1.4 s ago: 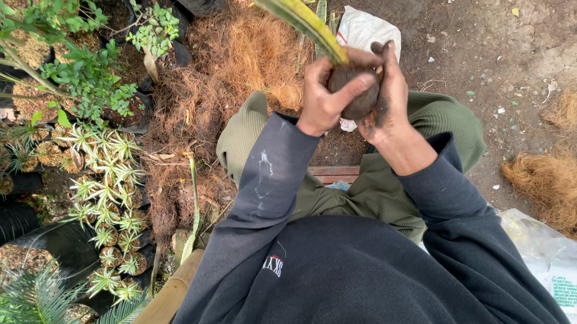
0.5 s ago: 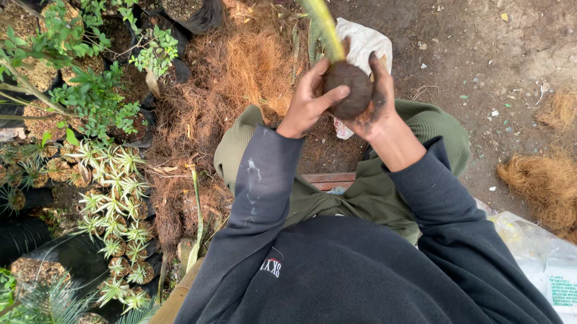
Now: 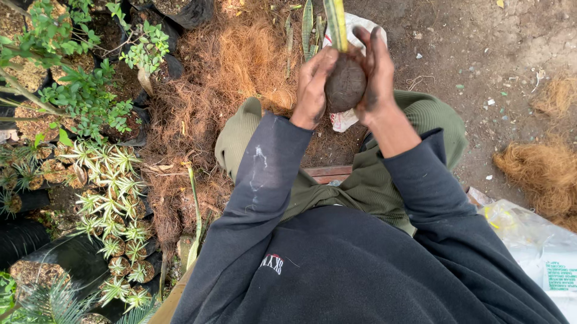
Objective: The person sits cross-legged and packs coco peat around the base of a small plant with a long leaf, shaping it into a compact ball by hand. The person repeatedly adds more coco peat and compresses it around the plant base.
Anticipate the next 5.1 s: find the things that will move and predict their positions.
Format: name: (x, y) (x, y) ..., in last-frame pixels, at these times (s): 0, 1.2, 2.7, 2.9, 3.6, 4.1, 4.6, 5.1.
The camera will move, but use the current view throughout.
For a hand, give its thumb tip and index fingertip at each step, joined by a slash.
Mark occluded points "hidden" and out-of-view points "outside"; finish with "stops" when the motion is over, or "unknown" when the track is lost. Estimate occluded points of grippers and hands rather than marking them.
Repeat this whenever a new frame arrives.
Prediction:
brown coco peat ball with long-leaf plant: (344, 83) (323, 88) (325, 85) (326, 91) (324, 91) (324, 96) (325, 95) (328, 86)
left hand: (332, 58)/(350, 52) (284, 50)/(292, 32) (277, 66)/(306, 58) (283, 63)/(293, 46) (274, 59)/(299, 40) (279, 65)/(307, 49) (284, 68)/(305, 50) (324, 88)/(314, 53)
right hand: (379, 39)/(356, 36) (322, 67)/(308, 46) (322, 90)/(324, 55) (345, 66)/(321, 62) (331, 73)/(323, 56) (318, 99)/(324, 55) (321, 95)/(321, 61) (366, 60)/(329, 50)

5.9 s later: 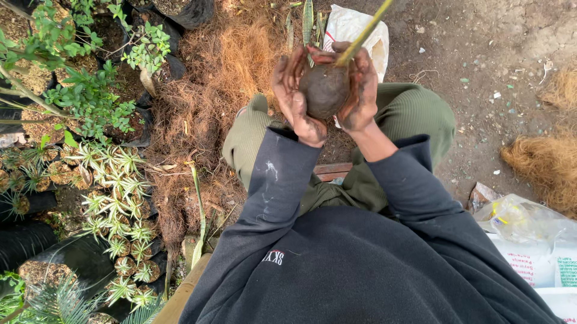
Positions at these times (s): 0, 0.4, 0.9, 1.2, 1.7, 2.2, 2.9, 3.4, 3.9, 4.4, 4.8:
brown coco peat ball with long-leaf plant: (325, 88) (326, 91) (345, 95) (345, 99) (340, 95) (337, 90) (341, 97) (338, 103) (344, 102) (332, 89) (329, 92)
left hand: (300, 96)/(284, 57) (289, 78)/(298, 52) (301, 95)/(314, 62) (327, 114)/(329, 67) (327, 105)/(332, 75) (310, 113)/(327, 75) (333, 121)/(335, 80) (326, 140)/(308, 86) (314, 103)/(314, 52) (299, 100)/(296, 49) (286, 69)/(316, 40)
right hand: (366, 75)/(336, 45) (357, 59)/(334, 50) (395, 44)/(356, 37) (404, 54)/(354, 40) (397, 55)/(364, 26) (380, 55)/(340, 48) (378, 71)/(346, 47) (370, 88)/(341, 52) (370, 104)/(351, 58) (344, 77)/(336, 47) (341, 90)/(334, 58)

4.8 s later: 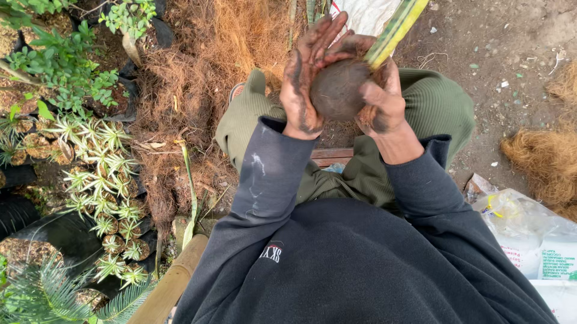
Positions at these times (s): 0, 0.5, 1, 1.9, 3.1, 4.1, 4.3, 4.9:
left hand: (292, 59)/(328, 23) (283, 75)/(323, 33) (277, 69)/(308, 44) (302, 68)/(313, 36) (312, 83)/(342, 59) (332, 109)/(346, 70) (328, 117)/(333, 67) (342, 114)/(352, 67)
right hand: (357, 91)/(350, 49) (357, 68)/(354, 31) (340, 82)/(339, 44) (367, 48)/(353, 45) (392, 63)/(366, 35) (380, 49)/(350, 40) (380, 50)/(351, 39) (393, 51)/(360, 40)

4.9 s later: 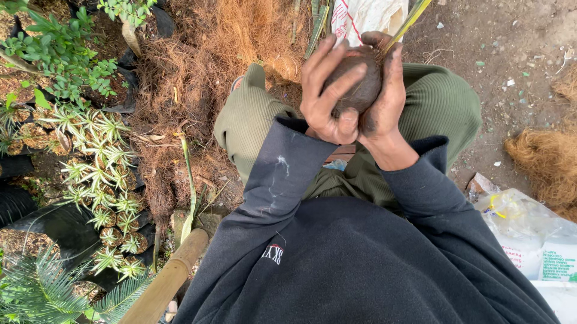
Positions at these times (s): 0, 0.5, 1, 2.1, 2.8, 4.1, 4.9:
brown coco peat ball with long-leaf plant: (354, 81) (362, 89) (357, 89) (348, 100) (341, 103) (339, 94) (342, 83)
left hand: (349, 113)/(360, 67) (357, 108)/(365, 63) (358, 116)/(369, 63) (285, 61)/(335, 28) (303, 59)/(332, 37) (291, 70)/(334, 63) (324, 51)/(322, 26)
right hand: (402, 52)/(369, 40) (431, 70)/(392, 34) (420, 71)/(398, 26) (384, 87)/(334, 62) (353, 78)/(327, 68) (357, 114)/(338, 46) (351, 65)/(342, 40)

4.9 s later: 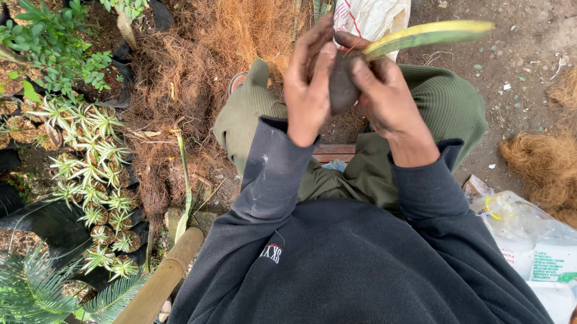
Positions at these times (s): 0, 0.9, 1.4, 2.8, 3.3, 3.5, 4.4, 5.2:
brown coco peat ball with long-leaf plant: (343, 81) (338, 81) (344, 89) (343, 76) (350, 96) (347, 91) (367, 87) (415, 71)
left hand: (326, 49)/(323, 23) (289, 35)/(312, 13) (288, 51)/(323, 37) (292, 52)/(329, 34) (309, 31)/(321, 7) (322, 42)/(330, 21) (334, 48)/(336, 24) (386, 116)/(385, 78)
right hand: (354, 63)/(343, 37) (356, 56)/(339, 44) (358, 60)/(353, 55) (340, 81)/(348, 41) (382, 67)/(339, 57) (367, 78)/(340, 58) (423, 51)/(367, 48) (484, 41)/(450, 28)

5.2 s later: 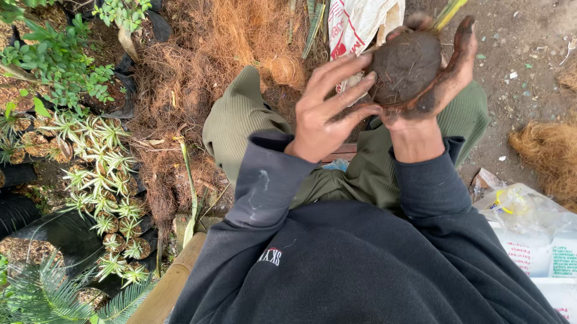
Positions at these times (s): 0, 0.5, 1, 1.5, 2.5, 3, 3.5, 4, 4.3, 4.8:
brown coco peat ball with long-leaf plant: (406, 67) (402, 62) (397, 69) (395, 70) (397, 70) (395, 71) (389, 66) (390, 73) (382, 69) (381, 71)
left hand: (379, 115)/(375, 77) (381, 98)/(369, 64) (380, 101)/(373, 85) (374, 93)/(363, 69) (387, 110)/(374, 71) (373, 95)/(372, 65) (373, 90)/(368, 60) (368, 88)/(361, 79) (368, 81)/(355, 75) (363, 82)/(351, 72)
right hand: (476, 33)/(440, 22) (466, 31)/(437, 24) (463, 34)/(407, 33) (454, 36)/(403, 34) (455, 33)/(410, 30) (449, 36)/(411, 29) (437, 31)/(408, 26) (434, 44)/(407, 35) (418, 37)/(397, 32) (414, 47)/(399, 32)

